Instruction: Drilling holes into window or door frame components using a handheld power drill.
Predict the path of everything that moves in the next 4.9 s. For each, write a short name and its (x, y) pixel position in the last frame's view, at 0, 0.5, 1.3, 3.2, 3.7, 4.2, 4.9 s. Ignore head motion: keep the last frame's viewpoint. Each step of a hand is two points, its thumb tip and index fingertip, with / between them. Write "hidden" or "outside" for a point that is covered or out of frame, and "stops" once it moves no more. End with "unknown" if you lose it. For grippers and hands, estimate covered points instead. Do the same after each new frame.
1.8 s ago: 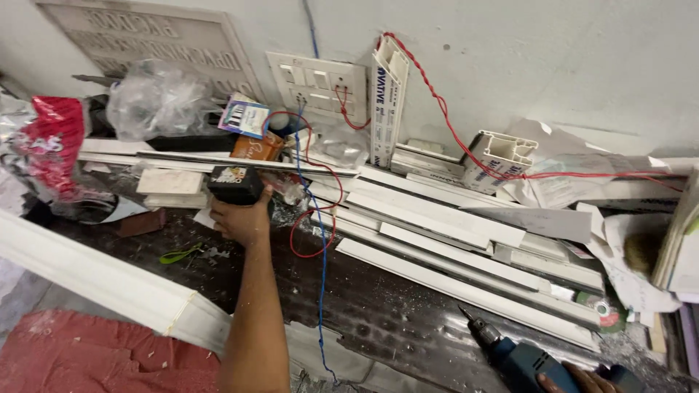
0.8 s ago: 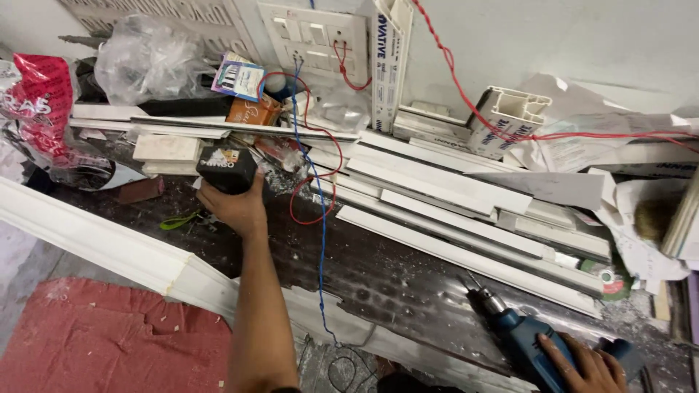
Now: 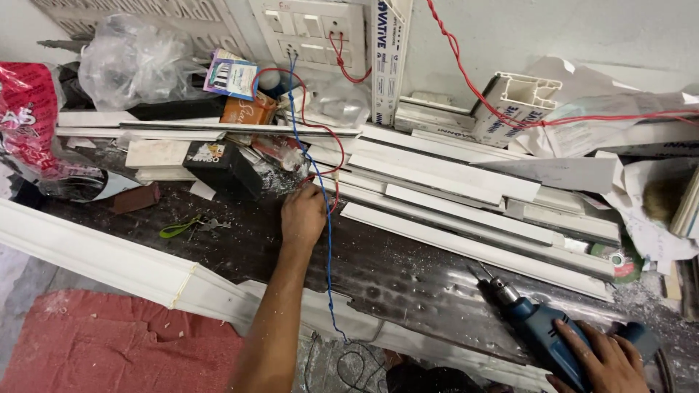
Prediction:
blue power drill: (552, 338) (568, 358) outside hidden outside outside outside
small white angle bracket: hidden (302, 214) outside outside outside outside outside
left hand: (324, 202)/(322, 202) (309, 211)/(306, 212) outside outside outside outside outside
right hand: (551, 379)/(561, 324) outside/(571, 338) outside unknown

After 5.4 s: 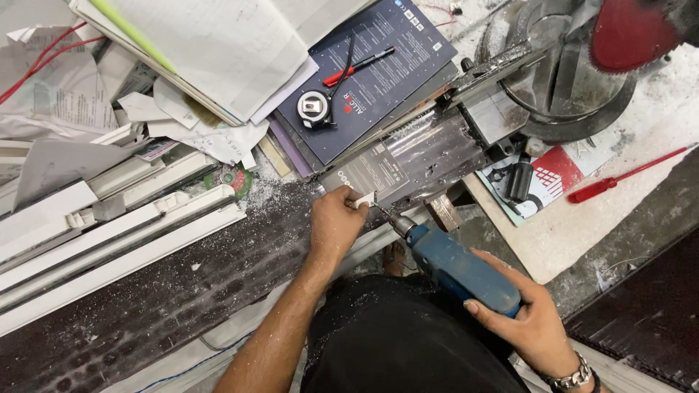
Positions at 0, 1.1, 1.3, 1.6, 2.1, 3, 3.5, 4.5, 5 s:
blue power drill: (459, 271) (436, 262) (443, 275) (444, 274) (448, 260) (452, 254) (454, 253) (524, 250) (554, 256)
small white angle bracket: (365, 201) (359, 200) (359, 201) (360, 204) (355, 199) (355, 198) (358, 199) (339, 188) (382, 182)
left hand: (364, 206)/(360, 203) (360, 205)/(353, 205) (360, 206)/(353, 207) (357, 211)/(355, 196) (353, 207)/(348, 207) (354, 205)/(352, 206) (356, 207)/(352, 210) (338, 195)/(332, 185) (377, 191)/(378, 178)
right hand: (470, 308)/(476, 256) (443, 301)/(451, 233) (444, 313)/(457, 246) (444, 310)/(456, 243) (449, 299)/(459, 237) (448, 288)/(465, 235) (454, 286)/(468, 232) (528, 284)/(540, 233) unknown

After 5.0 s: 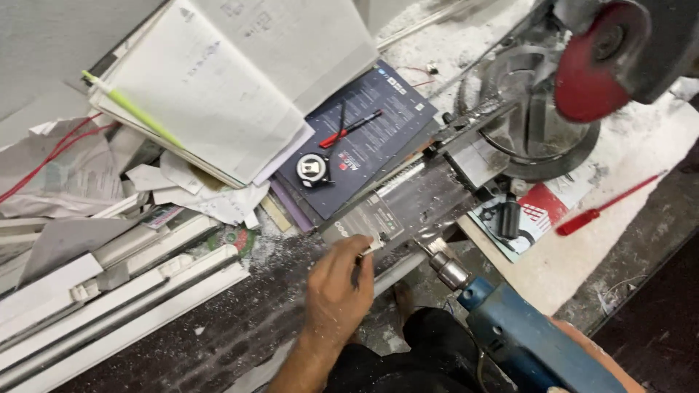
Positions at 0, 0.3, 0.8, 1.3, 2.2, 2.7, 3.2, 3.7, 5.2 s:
blue power drill: (552, 312) (570, 315) (601, 319) (580, 312) (527, 296) (524, 293) (537, 288) (539, 286) (567, 282)
small white angle bracket: (372, 246) (454, 233) (511, 223) (500, 201) (464, 177) (451, 187) (495, 160) (490, 156) (478, 169)
left hand: (369, 254)/(368, 242) (452, 240)/(446, 225) (517, 229)/(508, 225) (505, 206)/(498, 206) (469, 177)/(465, 174) (444, 184)/(452, 181) (487, 156)/(496, 157) (481, 150)/(488, 154) (480, 167)/(474, 161)

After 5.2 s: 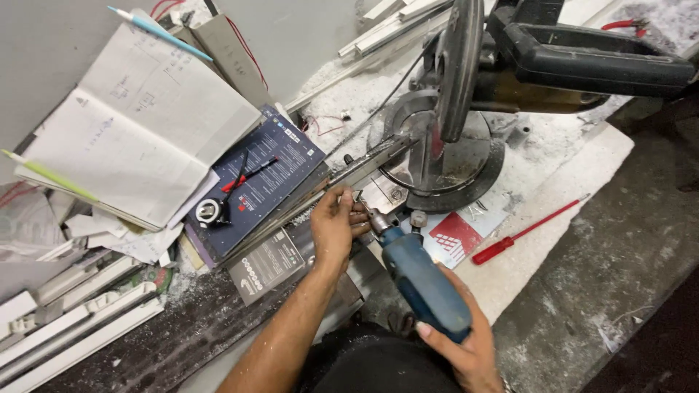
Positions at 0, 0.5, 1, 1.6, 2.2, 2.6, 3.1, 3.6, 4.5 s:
blue power drill: (424, 284) (429, 291) (428, 294) (433, 297) (492, 311) (524, 325) (542, 327) (545, 331) (496, 299)
small white angle bracket: (352, 193) (350, 205) (353, 207) (358, 204) (414, 213) (453, 228) (464, 235) (439, 266) (462, 269)
left hand: (348, 192)/(352, 187) (347, 206)/(345, 200) (350, 209)/(348, 204) (355, 207)/(352, 203) (413, 216)/(412, 208) (449, 230)/(451, 223) (458, 241)/(462, 232) (446, 260)/(446, 263) (456, 262)/(456, 265)
right hand: (424, 331)/(441, 271) (437, 337)/(451, 277) (438, 340)/(449, 278) (443, 341)/(453, 282) (507, 334)/(490, 310) (532, 354)/(520, 333) (557, 354)/(535, 339) (563, 345)/(545, 330) (521, 329)/(504, 285)

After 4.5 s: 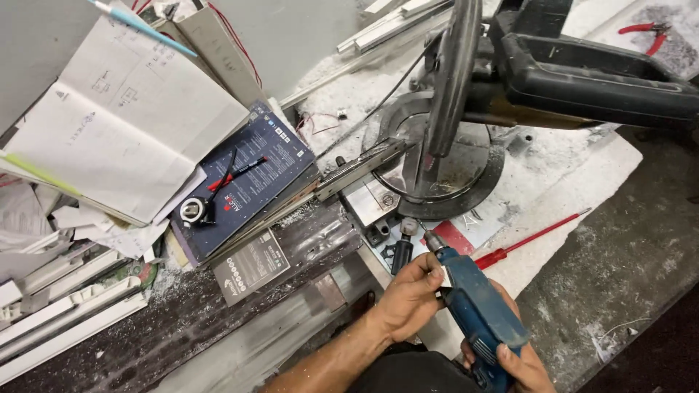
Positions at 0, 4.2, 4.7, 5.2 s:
blue power drill: (478, 308) hidden (458, 271) (462, 270)
small white angle bracket: (443, 277) (345, 124) (406, 239) (445, 271)
left hand: (438, 269)/(438, 273) (343, 123)/(346, 115) (403, 231)/(405, 235) (444, 266)/(446, 266)

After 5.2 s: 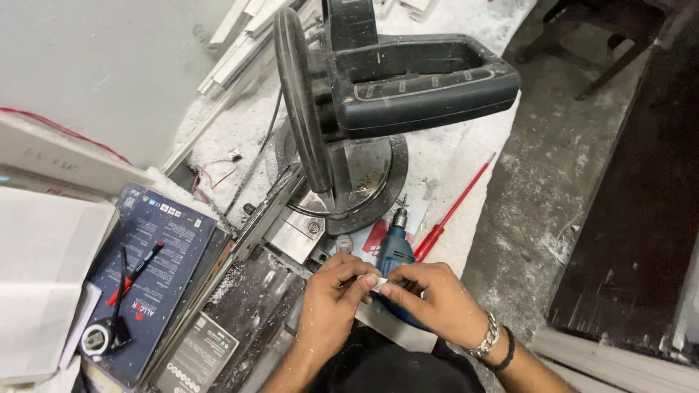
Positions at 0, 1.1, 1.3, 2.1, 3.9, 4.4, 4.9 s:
blue power drill: (395, 258) (395, 258) (395, 258) (402, 269) hidden hidden (305, 288)
small white angle bracket: (378, 283) (426, 322) (435, 320) (224, 250) hidden hidden hidden
left hand: (374, 279)/(378, 276) (410, 315)/(422, 315) (417, 310)/(429, 310) (217, 260)/(216, 250) (241, 215)/(241, 213) (253, 228)/(252, 216) (245, 226)/(246, 223)
right hand: (385, 287)/(391, 286) (442, 331)/(437, 316) (448, 336)/(459, 318) (413, 308)/(425, 262) unknown

